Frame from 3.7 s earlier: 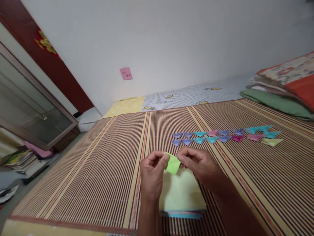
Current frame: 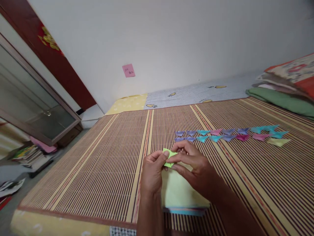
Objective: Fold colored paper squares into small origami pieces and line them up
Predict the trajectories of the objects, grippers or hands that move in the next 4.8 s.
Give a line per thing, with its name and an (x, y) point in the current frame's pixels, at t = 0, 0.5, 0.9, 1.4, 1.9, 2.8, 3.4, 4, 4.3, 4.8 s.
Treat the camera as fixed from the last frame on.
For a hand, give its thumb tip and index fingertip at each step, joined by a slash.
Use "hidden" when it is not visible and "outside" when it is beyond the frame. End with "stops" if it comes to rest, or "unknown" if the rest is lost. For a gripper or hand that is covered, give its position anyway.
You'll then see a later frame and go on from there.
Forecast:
lime green origami paper: (169, 157) (169, 158) (173, 165) (173, 166) (171, 164) (172, 167) (173, 167) (174, 164) stops
left hand: (170, 150)/(170, 158) (169, 151)/(169, 159) (172, 153)/(173, 164) (171, 156)/(172, 169) (170, 150)/(173, 161) (171, 154)/(171, 168) (177, 160)/(179, 167) (173, 158)/(179, 158) (170, 156)/(176, 156) (172, 155)/(179, 158)
right hand: (173, 162)/(167, 163) (174, 160)/(170, 164) (174, 161)/(176, 167) (175, 160)/(178, 166) (174, 161)/(174, 164) (176, 159)/(178, 165) (175, 160)/(177, 164) (176, 156)/(176, 157) (176, 156)/(179, 160) (177, 155)/(179, 161)

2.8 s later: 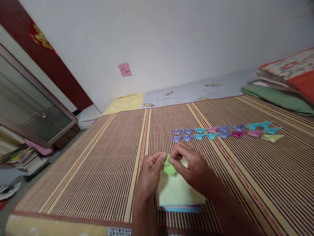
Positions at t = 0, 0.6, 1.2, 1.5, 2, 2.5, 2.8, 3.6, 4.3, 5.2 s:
lime green origami paper: (169, 166) (169, 166) (170, 163) (169, 161) (170, 162) (169, 159) (170, 158) (173, 153) (172, 154) (169, 154)
left hand: (167, 153)/(168, 167) (173, 159)/(175, 166) (169, 157)/(175, 157) (166, 155)/(173, 154) (168, 154)/(176, 157) (168, 151)/(174, 158) (166, 150)/(173, 156) (174, 153)/(174, 154) (167, 150)/(171, 161) (169, 152)/(169, 158)
right hand: (172, 158)/(175, 164) (172, 159)/(174, 163) (172, 155)/(172, 156) (173, 154)/(175, 158) (173, 153)/(175, 159) (172, 152)/(175, 156) (172, 152)/(173, 158) (173, 151)/(174, 155) (172, 156)/(173, 158) (174, 152)/(177, 161)

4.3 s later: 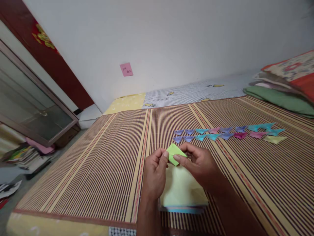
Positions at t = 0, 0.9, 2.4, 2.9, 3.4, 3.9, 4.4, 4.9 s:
lime green origami paper: (175, 154) (171, 154) (178, 166) (167, 159) (168, 156) (172, 156) (172, 159) (173, 159)
left hand: (170, 150)/(173, 161) (172, 152)/(172, 158) (179, 159)/(185, 168) (168, 151)/(170, 155) (169, 150)/(176, 155) (175, 156)/(184, 155) (176, 158)/(182, 155) (180, 157)/(188, 155)
right hand: (174, 156)/(175, 158) (176, 152)/(179, 161) (178, 156)/(175, 160) (174, 159)/(165, 160) (171, 159)/(171, 166) (175, 158)/(178, 163) (177, 156)/(177, 160) (176, 157)/(177, 160)

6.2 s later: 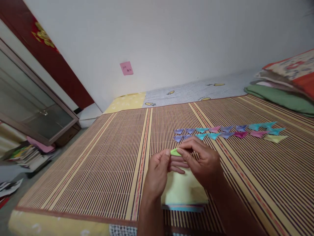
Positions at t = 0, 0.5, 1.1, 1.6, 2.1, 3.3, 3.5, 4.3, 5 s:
lime green origami paper: (175, 152) (171, 150) (176, 152) (171, 151) (169, 148) (169, 149) (171, 149) (172, 149) (181, 152)
left hand: (174, 148)/(183, 157) (173, 149)/(177, 154) (171, 148)/(177, 159) (166, 147)/(169, 159) (165, 146)/(169, 153) (169, 147)/(171, 152) (172, 149)/(173, 154) (167, 147)/(175, 157) (181, 156)/(179, 153)
right hand: (180, 148)/(180, 152) (180, 150)/(176, 153) (181, 148)/(181, 154) (174, 156)/(174, 156) (176, 150)/(177, 157) (175, 152)/(179, 162) (176, 151)/(179, 162) (179, 149)/(180, 160) (182, 142)/(181, 150)

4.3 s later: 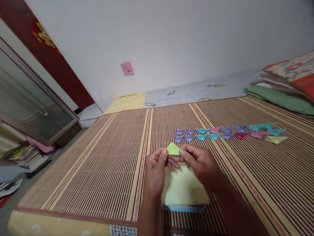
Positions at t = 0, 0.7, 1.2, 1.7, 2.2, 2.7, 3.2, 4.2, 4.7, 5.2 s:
lime green origami paper: (173, 149) (182, 152) (180, 150) (173, 149) (174, 146) (173, 149) (174, 150) (174, 153) (176, 153) (177, 154)
left hand: (168, 147)/(176, 157) (182, 157)/(180, 153) (182, 155)/(182, 153) (175, 151)/(175, 147) (173, 151)/(175, 140) (171, 153)/(175, 143) (173, 155)/(181, 145) (180, 152)/(178, 155) (180, 151)/(175, 156) (181, 152)/(176, 157)
right hand: (180, 150)/(181, 161) (182, 143)/(182, 151) (181, 142)/(178, 148) (177, 146)/(173, 142) (180, 149)/(177, 146) (182, 149)/(177, 148) (180, 149)/(180, 149) (180, 149)/(175, 151) (180, 147)/(176, 146) (180, 147)/(177, 149)

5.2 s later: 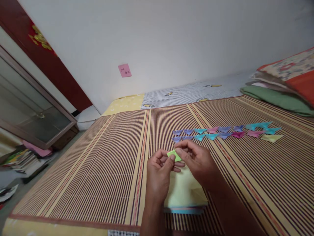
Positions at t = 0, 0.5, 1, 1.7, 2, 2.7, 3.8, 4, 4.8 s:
lime green origami paper: (175, 155) (174, 160) (172, 157) (165, 161) (165, 161) (167, 164) (166, 158) stops
left hand: (179, 153)/(174, 158) (177, 158)/(175, 165) (172, 153)/(173, 162) (165, 152)/(163, 161) (166, 152)/(163, 162) (167, 154)/(167, 162) (168, 158)/(169, 161) (171, 161)/(169, 160) (169, 156)/(170, 161)
right hand: (177, 148)/(175, 150) (174, 152)/(174, 157) (174, 153)/(174, 157) (170, 165)/(167, 162) (165, 164)/(167, 165) (168, 159)/(170, 166) (169, 157)/(171, 163) stops

